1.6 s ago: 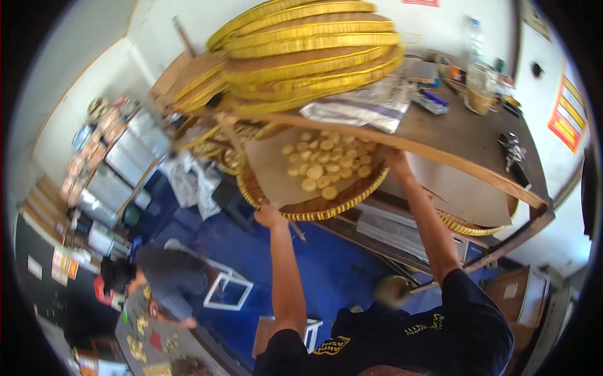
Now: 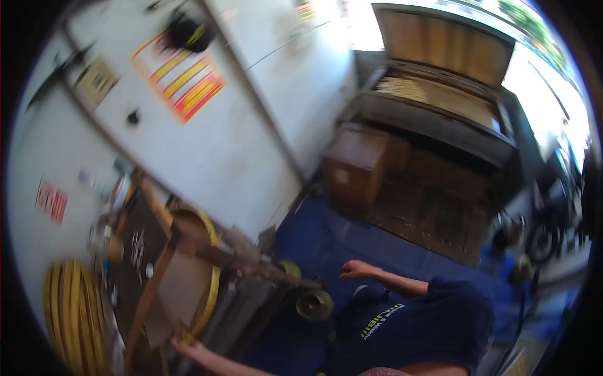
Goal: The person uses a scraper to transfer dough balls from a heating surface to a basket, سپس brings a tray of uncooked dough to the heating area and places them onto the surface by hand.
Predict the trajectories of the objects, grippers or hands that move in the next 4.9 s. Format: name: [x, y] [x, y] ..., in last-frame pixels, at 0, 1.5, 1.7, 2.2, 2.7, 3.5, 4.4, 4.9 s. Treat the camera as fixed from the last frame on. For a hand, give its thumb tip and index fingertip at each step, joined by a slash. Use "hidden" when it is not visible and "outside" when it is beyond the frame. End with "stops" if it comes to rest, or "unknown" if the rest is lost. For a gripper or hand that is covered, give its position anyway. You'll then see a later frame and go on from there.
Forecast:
round woven basket lined with brown paper: [181, 277] [392, 258] [377, 224] [370, 165] [365, 172] stops
wide metal scraper with wooden handle: hidden hidden hidden hidden hidden hidden [341, 186] [396, 164]
left hand: [171, 334]/[172, 327] [379, 344]/[375, 336] [351, 335]/[346, 331] [356, 293]/[355, 293] [314, 289]/[314, 291] [275, 276]/[271, 278] [344, 232]/[341, 233] [360, 287]/[362, 288]
right hand: [343, 276]/[342, 273] [432, 230]/[425, 227] [423, 222]/[419, 218] [395, 187]/[395, 185] [397, 190]/[398, 195] [356, 215]/[356, 217] [353, 181]/[348, 186] [407, 168]/[405, 171]

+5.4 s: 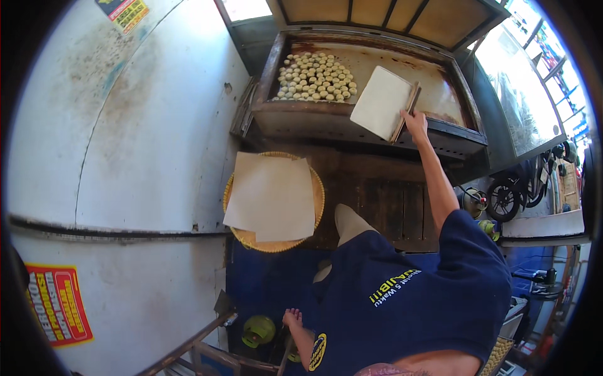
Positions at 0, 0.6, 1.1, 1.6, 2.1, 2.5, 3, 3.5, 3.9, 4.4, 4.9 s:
wide metal scraper with wooden handle: [385, 104] [373, 92] [346, 87] [351, 72] [307, 117] [284, 198] [298, 152] [362, 71] [341, 66] [333, 65] [317, 71]
batch of cooked dough balls: [316, 78] [316, 78] [316, 78] [339, 52] [297, 109] [281, 199] [269, 221] stops
left hand: [288, 310]/[291, 309] [313, 283]/[315, 284] [299, 263]/[300, 265] [323, 267]/[324, 267] [324, 273]/[325, 274] [359, 307]/[360, 306] [350, 293]/[352, 293] [319, 258]/[320, 261] [311, 250]/[311, 254] [313, 247]/[312, 251] [327, 257]/[327, 260]
right hand: [402, 112]/[407, 117] [382, 89]/[385, 90] [355, 84]/[362, 86] [363, 67]/[371, 71] [321, 104]/[322, 105] [293, 187]/[298, 185] [309, 145]/[313, 136] [372, 64]/[374, 64] [348, 60]/[352, 59] [342, 59]/[345, 60] [328, 59]/[330, 59]

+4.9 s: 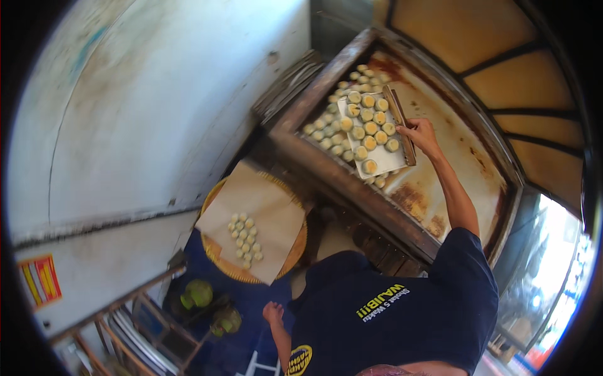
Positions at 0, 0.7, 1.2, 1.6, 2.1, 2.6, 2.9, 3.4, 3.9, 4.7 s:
wide metal scraper with wooden handle: [376, 133] [243, 233] [268, 212] [428, 169] [400, 174] [379, 148] [391, 144] [329, 181] [250, 216] [418, 130]
left hand: [271, 302]/[271, 302] [305, 342]/[308, 340] [295, 332]/[297, 330] [264, 299]/[265, 298] [274, 299]/[275, 299] [278, 298]/[279, 298] [281, 303]/[281, 303] [284, 310]/[284, 309] [299, 340]/[300, 337] [264, 305]/[265, 305]
right hand: [401, 130]/[404, 127] [252, 226]/[258, 222] [277, 208]/[286, 198] [438, 172]/[448, 176] [410, 180]/[416, 184] [392, 149]/[397, 153] [410, 148]/[412, 151] [353, 177]/[356, 173] [261, 212]/[269, 211] [430, 131]/[438, 132]

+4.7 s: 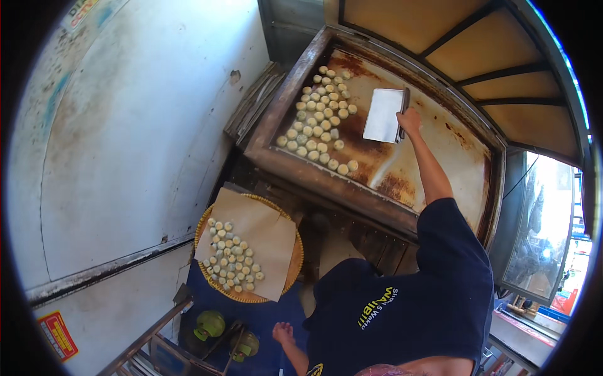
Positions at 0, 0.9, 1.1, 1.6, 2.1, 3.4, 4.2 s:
wide metal scraper with wooden handle: [386, 116] [341, 80] [335, 93] [359, 98] [284, 171] [281, 150] [338, 96]
left hand: [278, 323]/[278, 323] [283, 325]/[282, 326] [283, 323]/[282, 324] [288, 321]/[287, 321] [294, 322]/[293, 321] [306, 333]/[306, 332] [310, 342]/[308, 341]
right hand: [398, 113]/[406, 112] [343, 67]/[346, 63] [340, 84]/[344, 81] [375, 89]/[382, 88] [301, 153]/[307, 149] [307, 144]/[313, 128] [350, 89]/[353, 87]

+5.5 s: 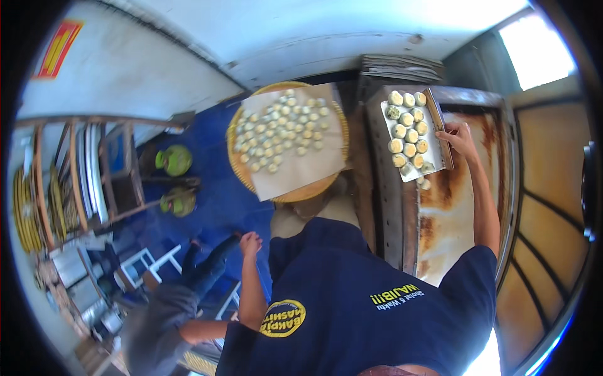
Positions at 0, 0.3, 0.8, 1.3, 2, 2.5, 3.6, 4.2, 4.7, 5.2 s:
wide metal scraper with wooden handle: [415, 134] [333, 132] [275, 162] [459, 138] [436, 166] [422, 135] [414, 130] [304, 147] [448, 129] [429, 165]
left hand: [254, 234]/[254, 234] [252, 243]/[252, 241] [249, 256]/[248, 255] [254, 250]/[257, 252] [253, 232]/[252, 232] [256, 259]/[258, 260] [258, 244]/[259, 244] [259, 276]/[261, 276] [256, 253]/[256, 252] [251, 239]/[250, 237]
right hand: [436, 135]/[438, 133] [354, 124]/[356, 114] [291, 154]/[295, 144] [469, 157]/[478, 156] [444, 178]/[447, 184] [438, 136]/[443, 138] [437, 125]/[441, 123] [318, 137]/[322, 131] [462, 148]/[472, 143] [447, 170]/[451, 166]

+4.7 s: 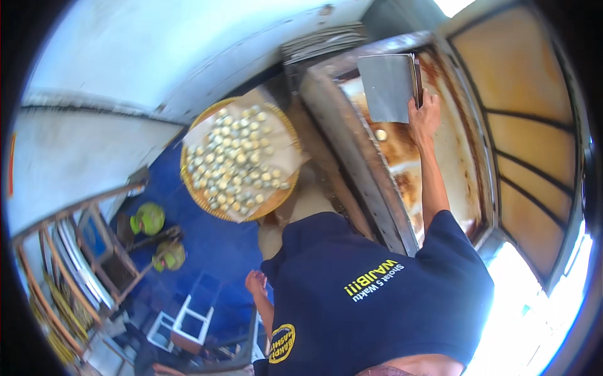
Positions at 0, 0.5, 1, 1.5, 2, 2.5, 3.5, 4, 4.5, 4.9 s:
wide metal scraper with wooden handle: [389, 87] [383, 127] [388, 123] [301, 139] [279, 144] [139, 216] hidden hidden hidden hidden
left hand: [254, 273]/[253, 272] [243, 262]/[241, 261] [251, 264]/[250, 264] [256, 269]/[257, 268] [294, 309]/[296, 306] [284, 301]/[286, 297] [241, 310]/[241, 308] [216, 347]/[218, 344] [266, 366]/[269, 363] outside
right hand: [409, 101]/[418, 92] [403, 125]/[405, 120] [406, 119]/[406, 113] [324, 131]/[331, 126] [287, 151]/[295, 149] [146, 218]/[152, 212] [136, 232]/[138, 228] [157, 281]/[156, 278] [206, 363]/[206, 361] outside/[247, 375]

